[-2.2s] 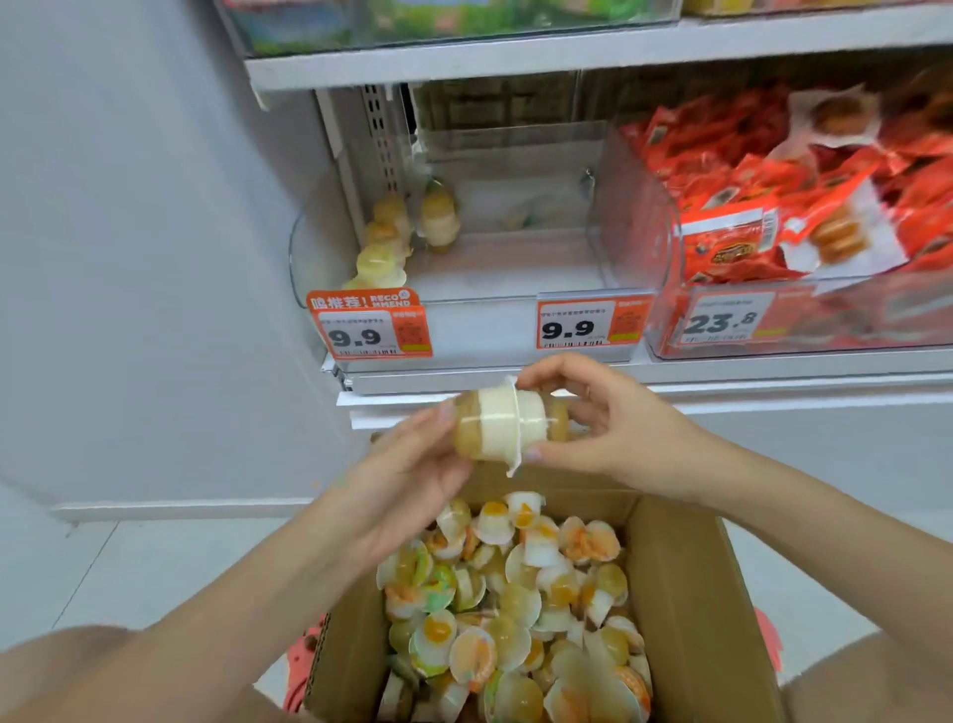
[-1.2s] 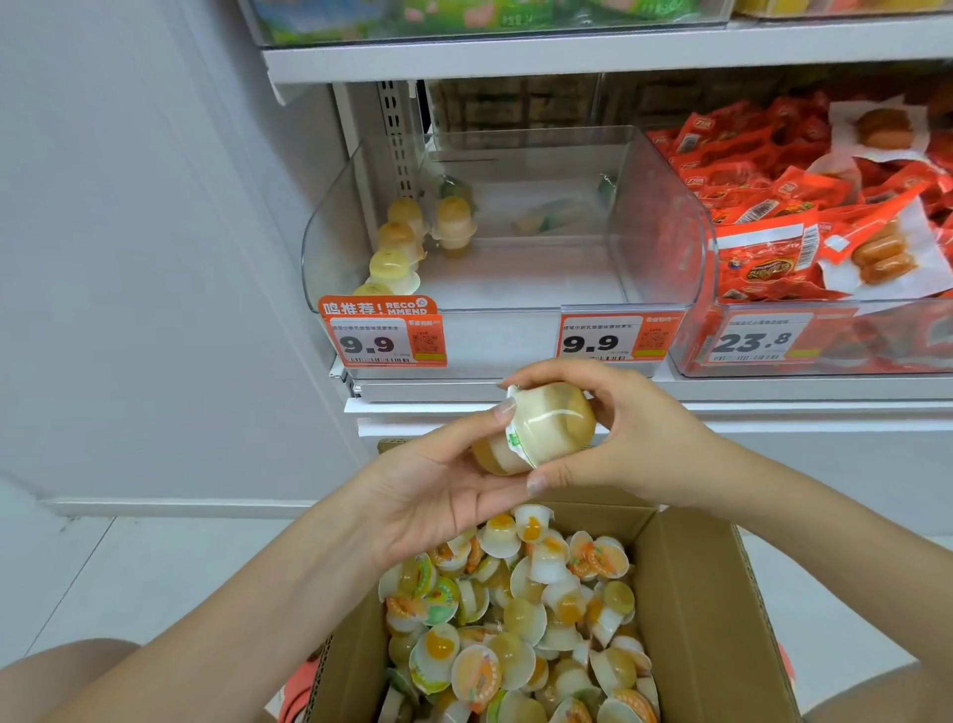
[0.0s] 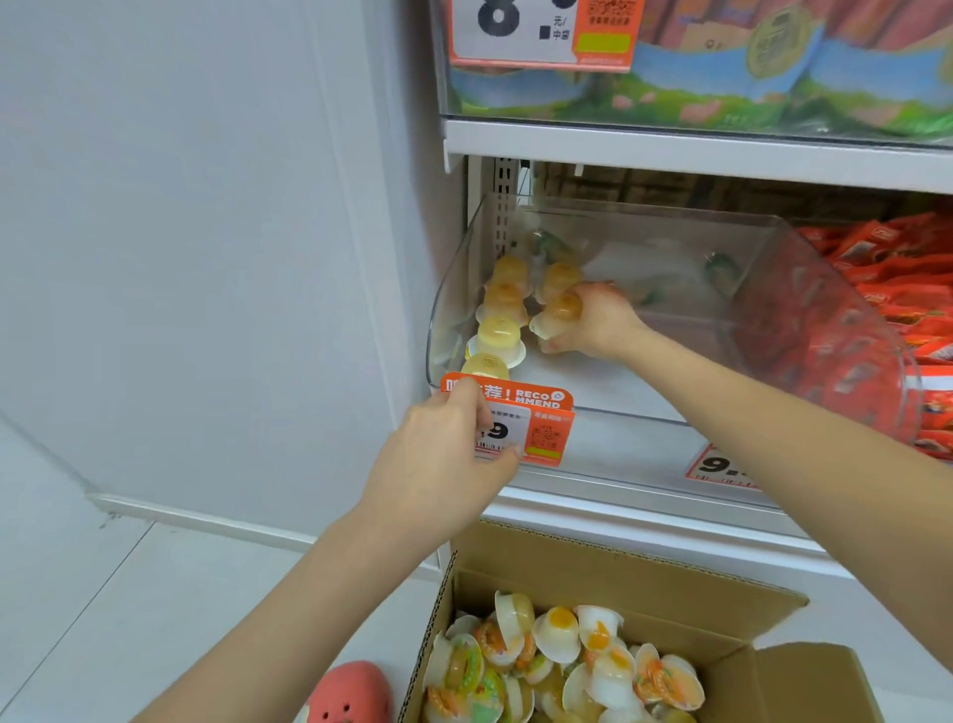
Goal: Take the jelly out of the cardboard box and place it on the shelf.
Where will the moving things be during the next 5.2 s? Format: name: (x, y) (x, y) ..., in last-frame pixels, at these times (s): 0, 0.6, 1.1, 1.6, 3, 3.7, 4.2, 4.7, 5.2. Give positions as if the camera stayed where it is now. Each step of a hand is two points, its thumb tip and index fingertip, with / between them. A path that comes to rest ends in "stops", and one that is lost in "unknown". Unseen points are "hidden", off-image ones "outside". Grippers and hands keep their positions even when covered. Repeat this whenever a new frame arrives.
pair of yellow jelly cups: hidden hidden hidden hidden (658, 722) (642, 708) (679, 552) (677, 529) (674, 354)
left hand: (519, 435)/(488, 417) (534, 442)/(494, 409) (574, 594)/(558, 560) outside outside outside/(507, 704) (677, 525)/(711, 526) (698, 522)/(722, 523) (560, 406)/(547, 421)
right hand: (535, 345)/(551, 322) (540, 346)/(566, 288) (691, 574)/(696, 562) outside outside/(652, 702) (644, 669)/(617, 682) (704, 598)/(712, 501) (681, 583)/(666, 458) (642, 398)/(658, 320)

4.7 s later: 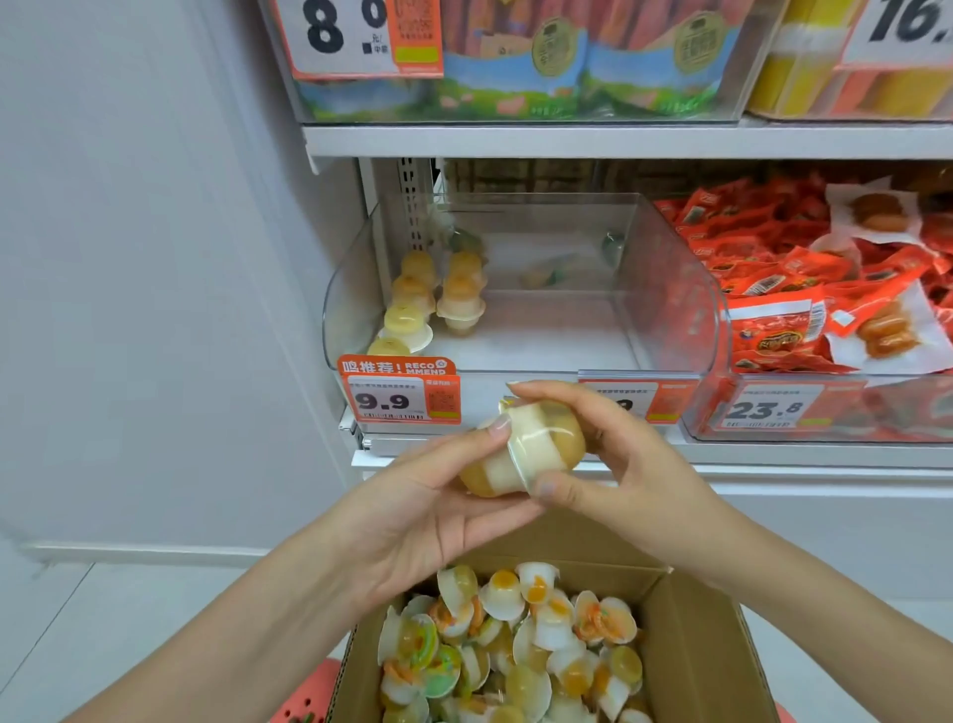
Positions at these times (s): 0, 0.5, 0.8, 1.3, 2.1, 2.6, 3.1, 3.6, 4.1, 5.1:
pair of yellow jelly cups: (523, 447) (518, 309) (471, 330) (457, 328) stops
pair of yellow jelly cups: hidden hidden hidden hidden hidden hidden hidden hidden (489, 608) (545, 488)
left hand: (522, 433)/(553, 435) (424, 362)/(426, 381) (400, 390)/(394, 390) (398, 389)/(392, 388) (443, 466)/(430, 452) (426, 661)/(441, 632) (432, 649)/(427, 597) (432, 688)/(433, 621) (473, 639)/(474, 531) (615, 553)/(538, 418)
right hand: (519, 485)/(511, 392) (490, 347)/(502, 282) (461, 360)/(459, 319) (446, 361)/(445, 304) (528, 368)/(530, 343) (609, 688)/(608, 663) (476, 677)/(451, 626) (441, 696)/(460, 637) (508, 648)/(534, 598) (574, 499)/(537, 437)

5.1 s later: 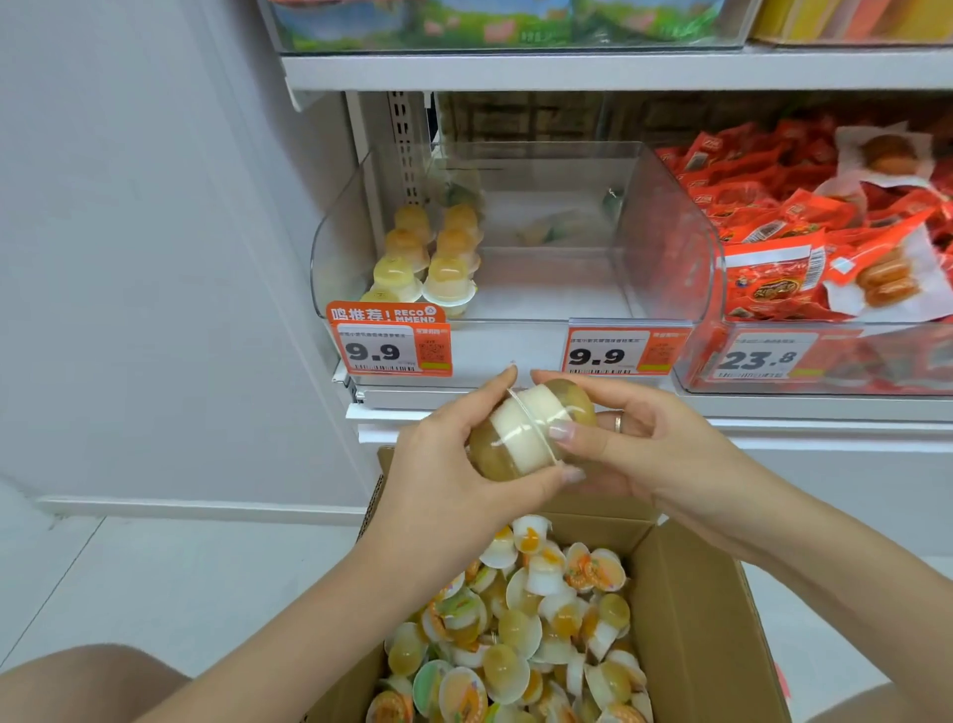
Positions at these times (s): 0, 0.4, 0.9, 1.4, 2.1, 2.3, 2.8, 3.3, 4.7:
pair of yellow jelly cups: (530, 429) (533, 433) (478, 212) (449, 311) (444, 320) (447, 311) stops
left hand: (594, 486)/(525, 361) (579, 485)/(533, 353) (383, 369)/(376, 359) (382, 356)/(375, 345) (387, 352)/(380, 339) (386, 354)/(377, 338) (474, 505)/(464, 488) (430, 614)/(476, 583) (421, 531)/(458, 555)
right hand: (556, 435)/(523, 380) (517, 456)/(507, 414) (453, 253)/(458, 196) (449, 333)/(417, 304) (445, 338)/(410, 311) (455, 327)/(413, 279) (564, 498)/(559, 479) (560, 632)/(575, 589) (520, 585)/(517, 577)

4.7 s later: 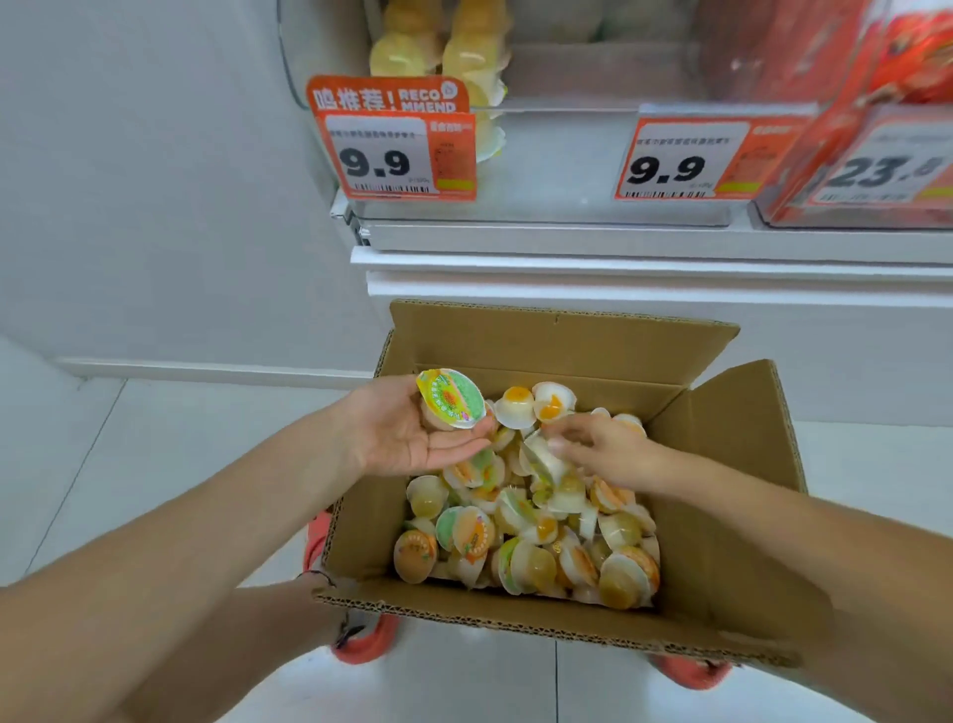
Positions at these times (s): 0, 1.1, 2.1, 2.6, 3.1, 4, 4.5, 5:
pair of yellow jelly cups: (451, 398) (583, 276) outside (551, 26) (551, 22) (544, 13) stops
left hand: (441, 385)/(482, 408) (585, 259)/(622, 256) (412, 141)/(373, 95) (391, 142)/(362, 60) (386, 137)/(362, 65) (448, 521)/(461, 507) (507, 551)/(512, 495) (516, 572)/(522, 526)
right hand: (545, 439)/(540, 434) (625, 276)/(595, 168) outside (523, 51)/outside (529, 36)/outside (590, 493)/(528, 466) (559, 515)/(531, 483) (569, 479)/(580, 463)

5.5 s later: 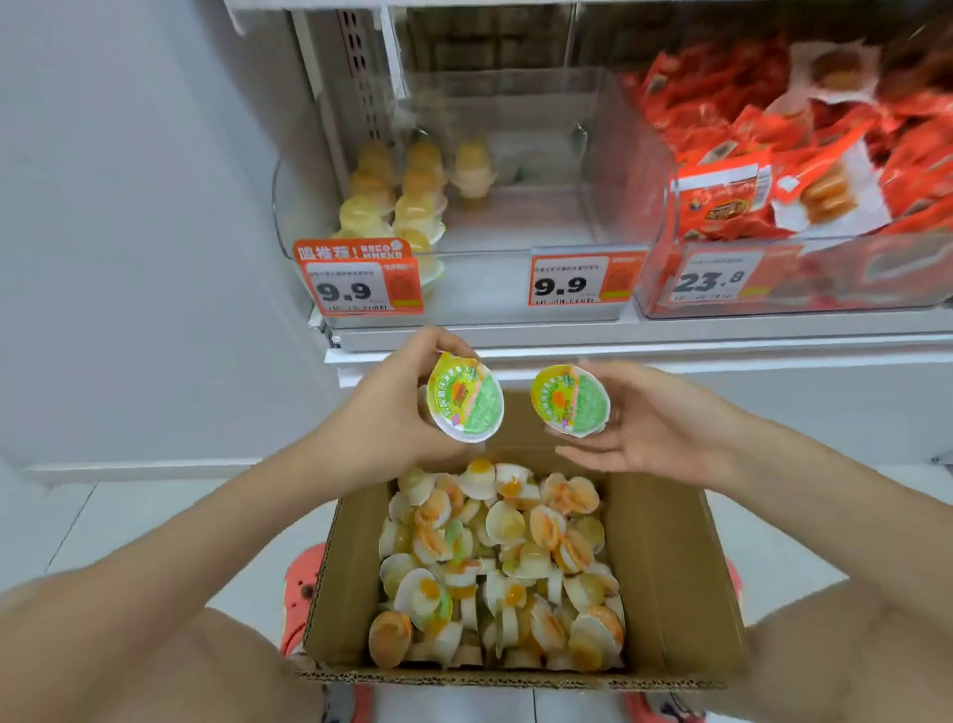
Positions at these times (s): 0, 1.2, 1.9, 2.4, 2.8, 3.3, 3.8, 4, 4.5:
pair of yellow jelly cups: (517, 400) (524, 362) (492, 193) (478, 197) stops
left hand: (483, 453)/(471, 369) (544, 421)/(520, 302) (410, 256)/(373, 270) (409, 252)/(373, 268) (409, 254)/(374, 267) (454, 396)/(440, 384) (425, 541)/(437, 509) (442, 551)/(437, 511) (458, 536)/(475, 516)
right hand: (575, 371)/(552, 384) (497, 398)/(516, 329) (464, 201)/(490, 163) (458, 213)/(480, 171) (460, 214)/(481, 165) (540, 384)/(539, 363) (564, 529)/(553, 502) (536, 525)/(521, 493) (505, 515)/(504, 494)

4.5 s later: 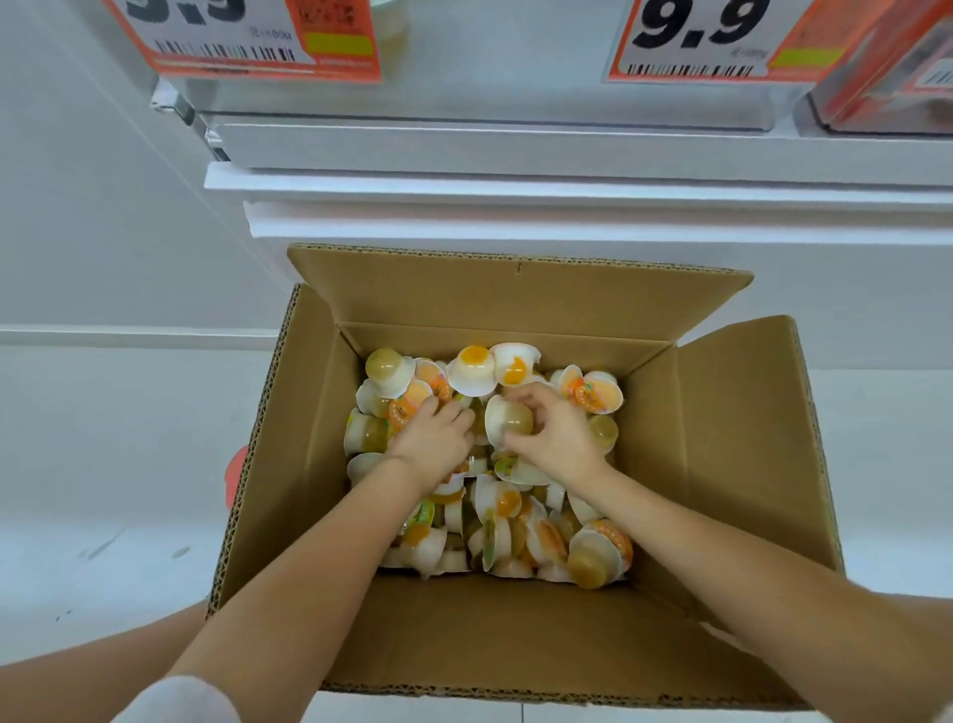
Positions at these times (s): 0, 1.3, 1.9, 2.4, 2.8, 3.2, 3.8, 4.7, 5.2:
pair of yellow jelly cups: (508, 420) (574, 324) (511, 274) (558, 266) outside outside outside outside hidden
left hand: (444, 443)/(466, 419) (537, 230)/(571, 280) (492, 181)/(570, 214) unknown
right hand: (506, 426)/(505, 397) (669, 271)/(638, 334) unknown

